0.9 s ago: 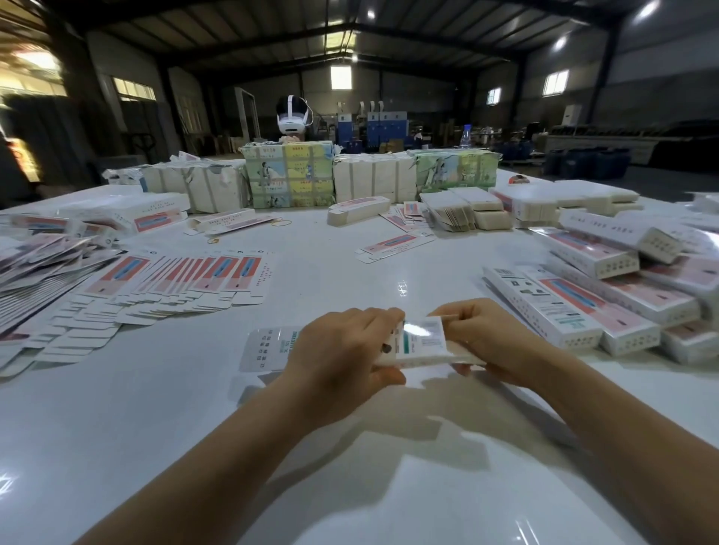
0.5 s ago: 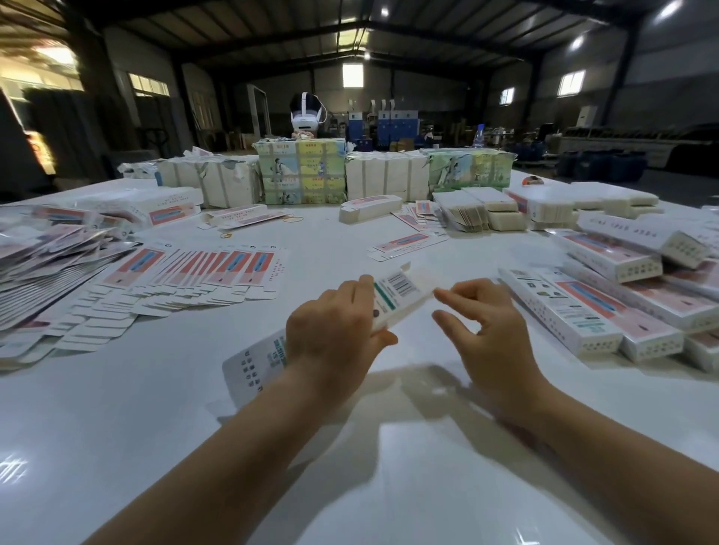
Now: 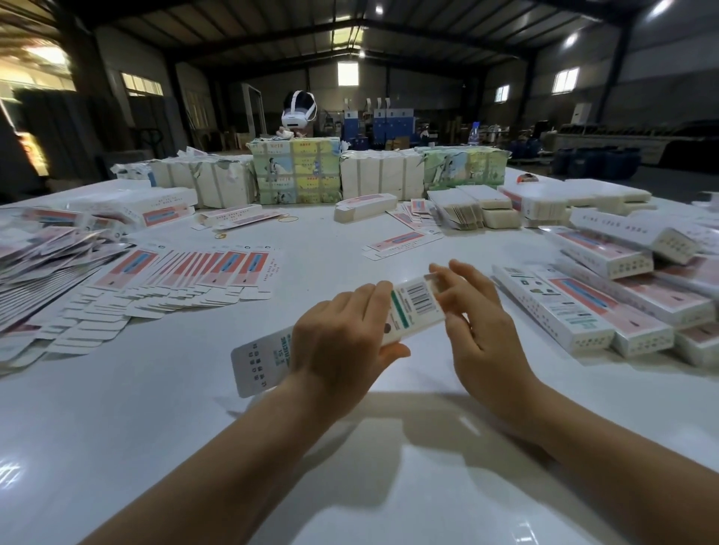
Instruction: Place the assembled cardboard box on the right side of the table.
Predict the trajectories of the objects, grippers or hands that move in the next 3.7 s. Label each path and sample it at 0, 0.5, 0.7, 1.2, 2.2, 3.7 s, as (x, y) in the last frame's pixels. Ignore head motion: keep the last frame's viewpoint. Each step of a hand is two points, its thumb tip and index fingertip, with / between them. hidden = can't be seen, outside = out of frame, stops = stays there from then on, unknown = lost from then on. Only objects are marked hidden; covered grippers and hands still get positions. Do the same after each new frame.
white cardboard box with green print and barcode: (343, 330) (338, 332) (334, 329) (341, 330) (344, 331) (346, 350)
left hand: (396, 350)/(372, 290) (409, 332)/(368, 284) (400, 335)/(364, 285) (408, 344)/(376, 289) (394, 349)/(379, 289) (421, 355)/(382, 299)
right hand: (448, 306)/(420, 278) (421, 322)/(418, 286) (433, 291)/(462, 244) (430, 295)/(420, 271) (438, 309)/(416, 299) (433, 301)/(413, 304)

